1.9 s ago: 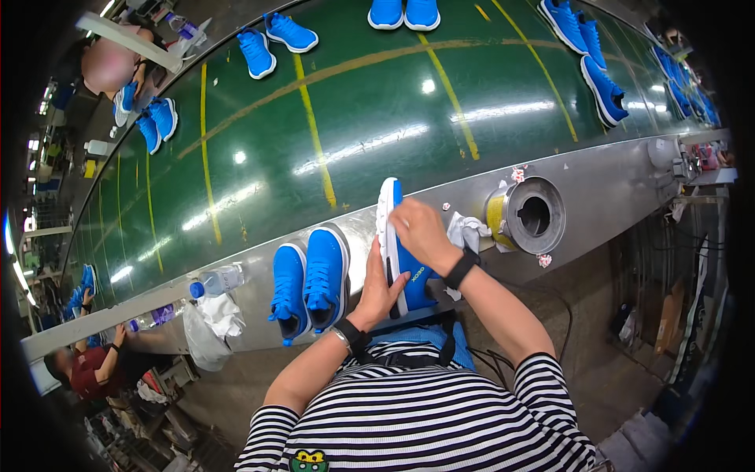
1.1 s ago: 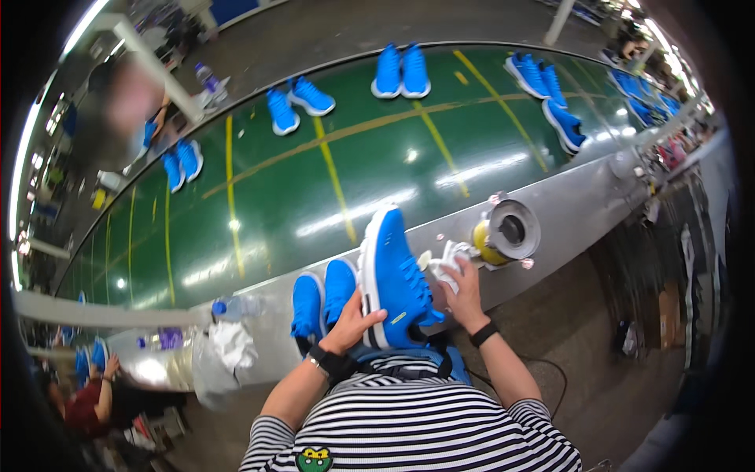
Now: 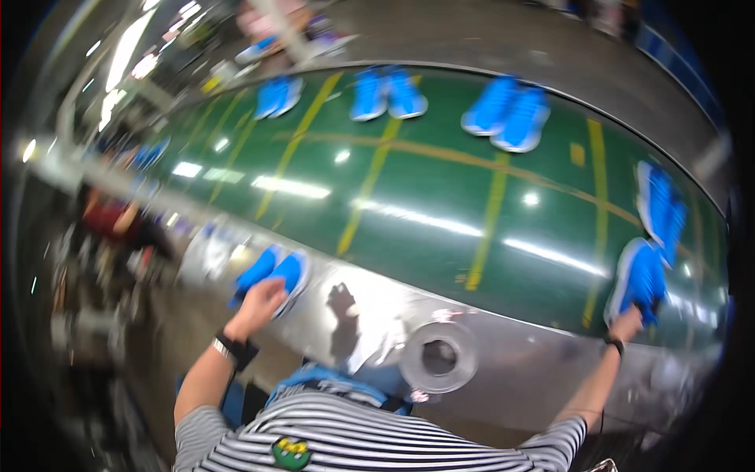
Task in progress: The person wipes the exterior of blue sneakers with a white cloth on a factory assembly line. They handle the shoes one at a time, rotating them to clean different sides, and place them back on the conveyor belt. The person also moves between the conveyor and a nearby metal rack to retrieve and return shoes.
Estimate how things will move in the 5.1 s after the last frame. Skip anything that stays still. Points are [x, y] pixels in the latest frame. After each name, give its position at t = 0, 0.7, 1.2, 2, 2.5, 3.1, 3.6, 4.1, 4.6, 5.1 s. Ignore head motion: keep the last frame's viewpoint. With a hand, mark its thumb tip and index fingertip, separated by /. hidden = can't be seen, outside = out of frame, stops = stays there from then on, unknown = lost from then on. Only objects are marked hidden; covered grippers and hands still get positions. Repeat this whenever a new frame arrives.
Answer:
blue sneaker with white sole: [635, 283] [583, 278] stops
blue sneaker with white sole: [256, 271] [256, 271] [262, 285] [244, 271] [249, 274] [201, 283] [200, 288] stops
small off-white rubber eraser: [359, 313] [359, 313] [359, 313] [355, 309] [351, 296] [233, 282] [229, 287] [235, 291] [231, 293] [228, 294]
left hand: [284, 295]/[283, 284] [243, 300]/[243, 280] [272, 304]/[276, 278] [252, 298]/[253, 266] [269, 277]/[267, 258] [235, 286]/[247, 288] [237, 298]/[243, 297] [234, 303]/[241, 302] stops
right hand: [624, 311]/[631, 305] [362, 371]/[365, 353] [288, 320]/[307, 312] [370, 310]/[382, 312] [364, 297]/[371, 300] [245, 288]/[251, 292] [242, 294]/[246, 297] [245, 296]/[249, 298] [242, 300]/[247, 302] [239, 299]/[244, 301]

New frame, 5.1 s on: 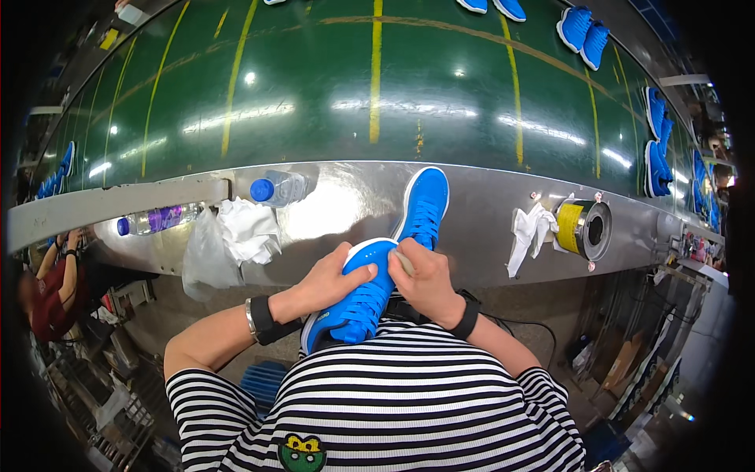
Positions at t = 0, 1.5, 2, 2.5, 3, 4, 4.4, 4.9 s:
blue sneaker with white sole: [354, 294] [358, 295] [354, 292] [355, 290] [351, 287] [359, 225] [365, 214] [369, 214]
blue sneaker with white sole: [423, 208] [423, 208] [423, 208] [423, 208] [423, 208] [410, 216] [412, 216] [422, 217]
small off-white rubber eraser: [402, 261] [436, 244] [402, 254] [411, 268] [403, 220] [484, 222] stops
left hand: [375, 269]/[356, 264] [377, 273]/[359, 265] [375, 268]/[352, 263] [370, 265]/[352, 262] [363, 261]/[353, 258] [381, 217]/[348, 178] [374, 205]/[341, 173] [356, 239]/[358, 215]
right hand: [391, 259]/[401, 258] [420, 243]/[423, 250] [394, 248]/[403, 252] [401, 258]/[408, 262] [416, 216]/[410, 211] [402, 257]/[433, 215] [412, 249]/[436, 211] [430, 250]/[436, 217]

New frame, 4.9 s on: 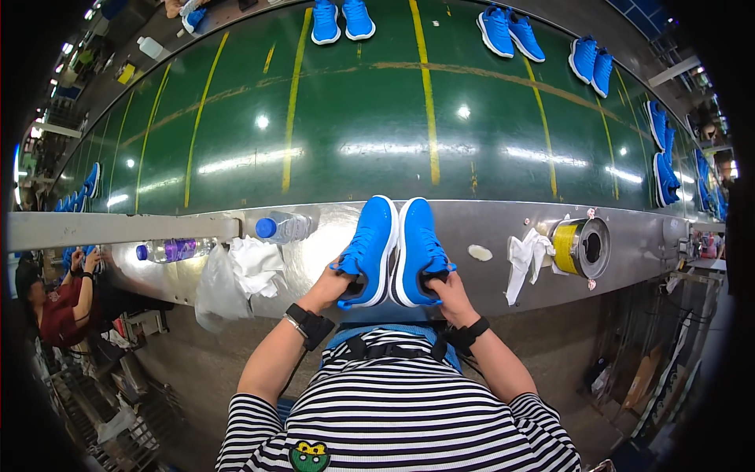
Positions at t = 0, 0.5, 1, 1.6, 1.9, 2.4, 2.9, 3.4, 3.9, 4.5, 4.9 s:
blue sneaker with white sole: [368, 251] [369, 251] [367, 251] [355, 251] [353, 250] [352, 260] [350, 276] [355, 283] stops
small white cloth: hidden hidden hidden hidden hidden [513, 247] [463, 252] [355, 229] stops
left hand: [357, 274]/[358, 253] [356, 275]/[362, 266] [358, 275]/[363, 263] [346, 270]/[343, 235] [337, 270]/[335, 238] [323, 287]/[315, 253] [345, 274]/[335, 240] [346, 283]/[342, 247] [346, 288]/[342, 249] stops
right hand: [427, 283]/[432, 250] [440, 287]/[438, 271] [439, 284]/[436, 264] [437, 279]/[446, 243] [435, 278]/[443, 246] [508, 254]/[515, 247] [466, 249]/[466, 242] [358, 227]/[360, 226] stops

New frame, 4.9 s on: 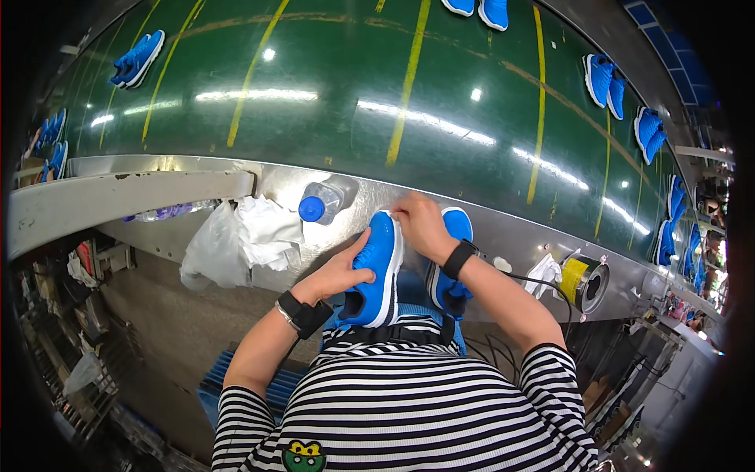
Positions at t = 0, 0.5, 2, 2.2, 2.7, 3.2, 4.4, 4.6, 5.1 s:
blue sneaker with white sole: [375, 271] hidden [382, 240] [401, 240] [395, 247] [402, 237] [374, 335] stops
blue sneaker with white sole: [451, 270] [451, 270] [446, 255] [450, 251] [464, 264] [450, 246] [461, 246] stops
small white cloth: [392, 214] [393, 218] [520, 268] [520, 268] [520, 268] [520, 268] [440, 318] [437, 322] [434, 323]
right hand: [399, 215]/[397, 213] [401, 224]/[399, 221] [454, 292]/[464, 262] [440, 282]/[464, 255] [460, 285]/[492, 261] [441, 277]/[471, 246] [449, 322]/[446, 315] [444, 328]/[441, 321] [445, 330]/[442, 325]

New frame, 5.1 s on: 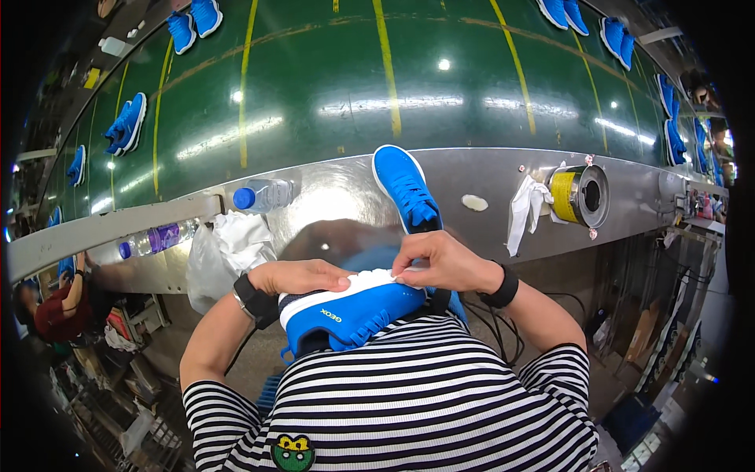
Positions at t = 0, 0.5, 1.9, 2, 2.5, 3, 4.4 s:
small white cloth: [395, 275] [418, 275] [423, 275] [430, 277] [434, 278] [441, 264] [415, 276]
right hand: [407, 279]/[404, 275] [417, 271]/[411, 269] [418, 281]/[416, 274] [427, 284]/[425, 278] [421, 290]/[422, 286] [439, 253]/[435, 245] [419, 282]/[415, 275]

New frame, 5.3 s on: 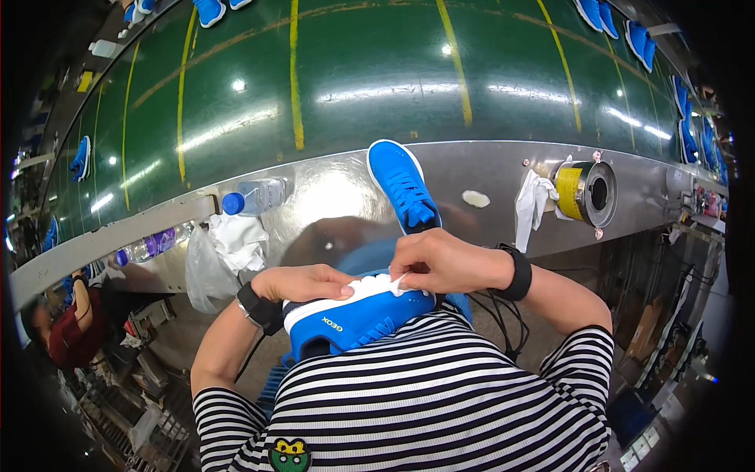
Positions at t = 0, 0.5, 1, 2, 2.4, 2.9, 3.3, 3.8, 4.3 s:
blue sneaker with white sole: [357, 315] [356, 313] [353, 313] [355, 314] [342, 256] [340, 229] [340, 216] [346, 197] [343, 183]
small white cloth: [399, 286] [393, 283] [403, 279] [421, 274] [508, 188] [501, 190] stops
left hand: [352, 293]/[367, 288] [352, 291]/[366, 289] [349, 292]/[365, 288] [348, 295]/[364, 286] [315, 236]/[336, 235] [313, 214]/[324, 209] [314, 202]/[328, 192] [316, 185]/[325, 168] [305, 170]/[333, 166]
right hand: [407, 284]/[404, 279] [401, 284]/[396, 279] [407, 283]/[405, 277] [417, 276]/[423, 271] [505, 188]/[508, 177] [446, 219]/[446, 189] [437, 216]/[428, 201] [430, 205]/[417, 199] [448, 168]/[411, 184]

